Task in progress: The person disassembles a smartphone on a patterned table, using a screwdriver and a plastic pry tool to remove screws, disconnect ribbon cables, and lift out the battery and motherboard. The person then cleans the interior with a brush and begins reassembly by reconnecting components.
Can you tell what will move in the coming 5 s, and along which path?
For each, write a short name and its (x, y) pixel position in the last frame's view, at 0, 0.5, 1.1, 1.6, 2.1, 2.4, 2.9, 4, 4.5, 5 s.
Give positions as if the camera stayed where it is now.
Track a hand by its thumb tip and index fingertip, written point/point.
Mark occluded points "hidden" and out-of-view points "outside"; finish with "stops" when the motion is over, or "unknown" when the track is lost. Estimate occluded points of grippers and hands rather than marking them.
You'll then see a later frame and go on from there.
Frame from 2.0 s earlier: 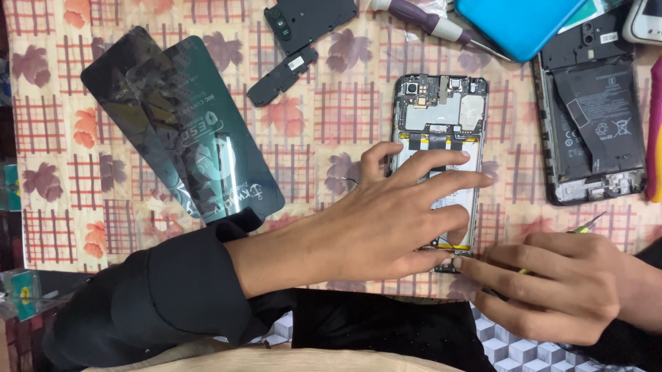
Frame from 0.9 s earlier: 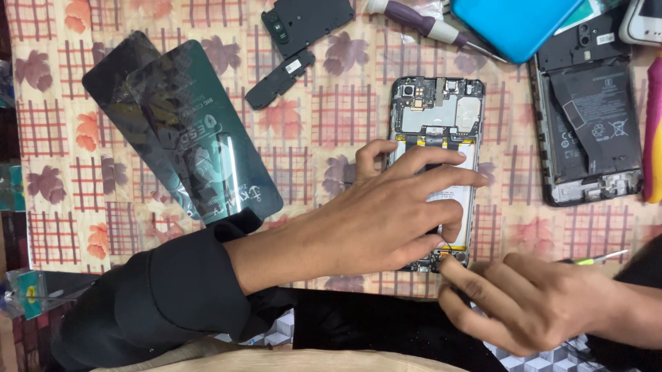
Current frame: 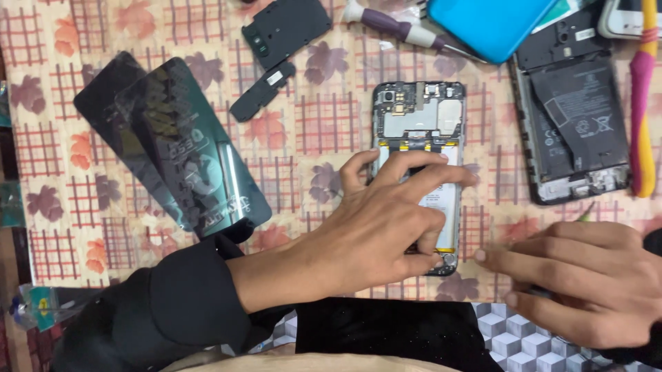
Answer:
green and black screwdriver: (582, 219) (558, 307) (544, 278) (535, 257) (493, 197) (552, 197) (525, 257) (523, 205) (517, 202) (518, 201)
thin black antenna cable: (438, 251) (438, 251) (445, 253) (469, 256) (461, 252) (463, 245) (462, 250) (456, 235) stops
left hand: (435, 270)/(406, 265) (433, 277)/(421, 249) (425, 236)/(434, 232) (466, 214)/(461, 200) (442, 167)/(436, 155) (438, 171)/(432, 159) (441, 184)/(443, 174) (422, 208)/(424, 175) stops
right hand: (511, 290)/(522, 282) (536, 323)/(551, 310) (509, 272)/(530, 276) (488, 250)/(482, 243) (462, 190)/(455, 189) (460, 192)/(481, 199) (457, 210)/(485, 204) (480, 178)/(482, 160) stops

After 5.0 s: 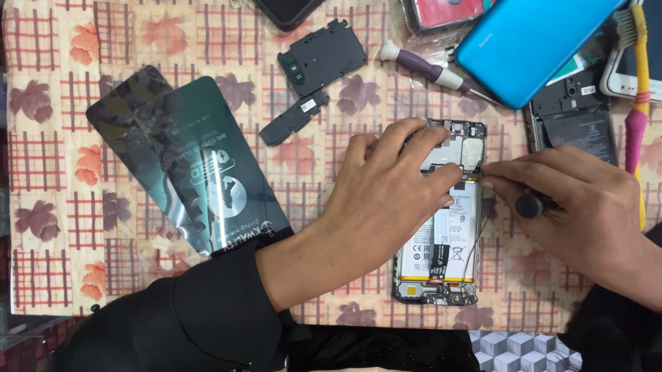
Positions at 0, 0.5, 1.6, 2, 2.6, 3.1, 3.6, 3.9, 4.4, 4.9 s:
green and black screwdriver: (531, 205) (528, 211) (646, 201) (599, 225) (487, 278) (482, 270) (474, 283) (545, 253) (563, 256) (546, 280)
thin black antenna cable: (478, 236) (475, 235) (468, 206) stops
left hand: (446, 208)/(448, 180) (447, 208)/(447, 180) (436, 279)/(447, 164) (434, 282)/(447, 157) (433, 287)/(459, 153) (431, 270)/(465, 156) (420, 268)/(458, 166) (423, 266)/(461, 167) (434, 277)/(463, 164) (446, 214)/(456, 117)
right hand: (494, 187)/(496, 167) (497, 187)/(497, 170) (590, 191)/(602, 174) (487, 304)/(496, 287) (472, 288)/(481, 270) (478, 284)/(477, 263) (493, 280)/(471, 261) (537, 287)/(527, 259) (524, 285)/(497, 258) (570, 299)/(483, 266)

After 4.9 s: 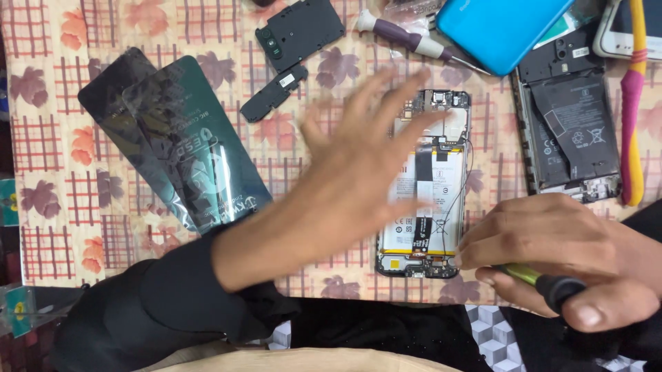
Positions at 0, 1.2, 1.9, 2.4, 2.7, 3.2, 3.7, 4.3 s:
green and black screwdriver: (530, 277) (524, 326) (512, 270) (507, 267) (510, 267) (514, 273) (496, 207) (504, 228)
black motherboard cover with camera lens: (300, 32) (305, 18) (309, 3) (413, 87) (417, 105) (422, 116) stops
narrow black speaker module with white label: (274, 93) (274, 93) (274, 93) (274, 93) (274, 93) (274, 93) (274, 93) (276, 80)
left hand: (431, 209)/(438, 108) (276, 24)/outside (286, 27)/outside (367, 93)/(368, 69) (394, 110)/(397, 76) (401, 142)/(403, 102) (406, 141)/(405, 102) (280, 106)/(248, 83)
right hand: (551, 297)/(468, 262) (500, 310)/outside (482, 270)/(560, 290) (486, 257)/(560, 283) (482, 255)/(563, 285) (474, 261)/(563, 295) (492, 207)/(494, 215) (490, 250)/(544, 229)

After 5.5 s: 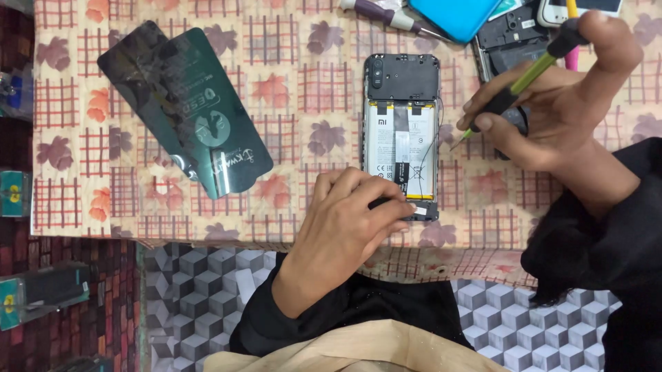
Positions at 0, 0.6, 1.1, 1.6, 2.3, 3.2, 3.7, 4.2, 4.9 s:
green and black screwdriver: (525, 81) (511, 92) (513, 96) (501, 109) (509, 130) (509, 138) (507, 159) (540, 150) (524, 139)
narrow black speaker module with white label: (405, 209) (411, 209) (408, 209) (404, 207) (408, 211) (416, 203) (424, 209) (432, 215) (420, 212)
left hand: (396, 230)/(407, 211) (392, 230)/(395, 215) (405, 222)/(415, 207) (409, 229)/(406, 212) (395, 231)/(392, 200) (407, 216)/(385, 203) (438, 224)/(447, 205) (424, 204)/(422, 199) (416, 217)/(410, 220)
right hand: (490, 109)/(583, 27) (477, 112)/(553, 44) (475, 120)/(547, 61) (472, 138)/(532, 74) (494, 137)/(523, 137) (551, 128)/(477, 157) (525, 163)/(479, 165) (535, 151)/(477, 156) (544, 142)/(482, 145)

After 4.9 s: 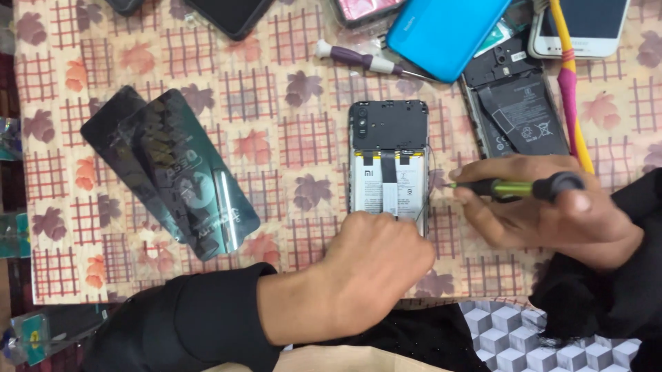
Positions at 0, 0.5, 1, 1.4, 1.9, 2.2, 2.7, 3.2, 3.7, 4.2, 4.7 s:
green and black screwdriver: (509, 188) (554, 175) (459, 115) (469, 114) (468, 110) (434, 108) (408, 125) (428, 99) (422, 109) (409, 137) (432, 156)
left hand: (400, 264)/(394, 267) (386, 185)/(379, 139) (386, 201)/(366, 111) (384, 196)/(368, 121) (386, 197)/(370, 131) (386, 198)/(369, 133) (385, 199)/(370, 133) (384, 200)/(368, 134) (384, 199)/(367, 134) stops
right hand: (527, 200)/(468, 186) (488, 195)/(584, 137) (435, 143)/(435, 80) (436, 133)/(501, 104) (432, 127)/(494, 87) (427, 124)/(442, 84) (387, 155)/(412, 101) (411, 140)/(461, 73) (419, 129)/(442, 98) (396, 143)/(425, 121) (411, 181)/(443, 138)

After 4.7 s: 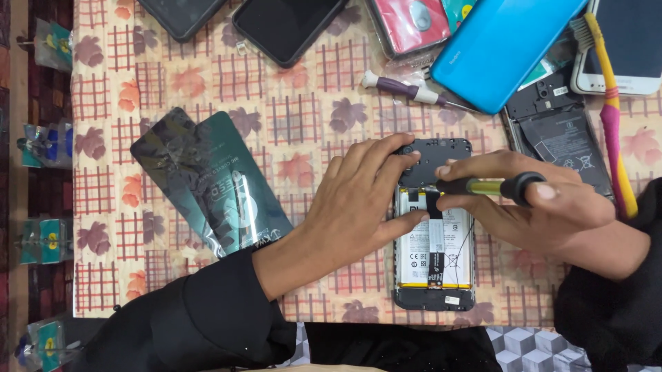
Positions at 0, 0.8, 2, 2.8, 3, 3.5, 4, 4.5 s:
green and black screwdriver: (484, 187) (470, 198) (485, 173) (471, 201) (464, 203) (463, 203) (528, 148) (542, 120)
left hand: (421, 222)/(409, 158) (418, 223)/(407, 160) (428, 241)/(428, 227) (432, 240)/(435, 226) (434, 240)/(434, 225) (428, 237)/(434, 221) (426, 235)/(432, 218) (423, 236)/(431, 217)
right hand: (455, 209)/(504, 173) (437, 218)/(484, 182) (452, 197)/(519, 161) (454, 199)/(480, 197) (460, 213)/(498, 205) (437, 201)/(479, 204) (473, 161)/(592, 115) (487, 139)/(607, 103)

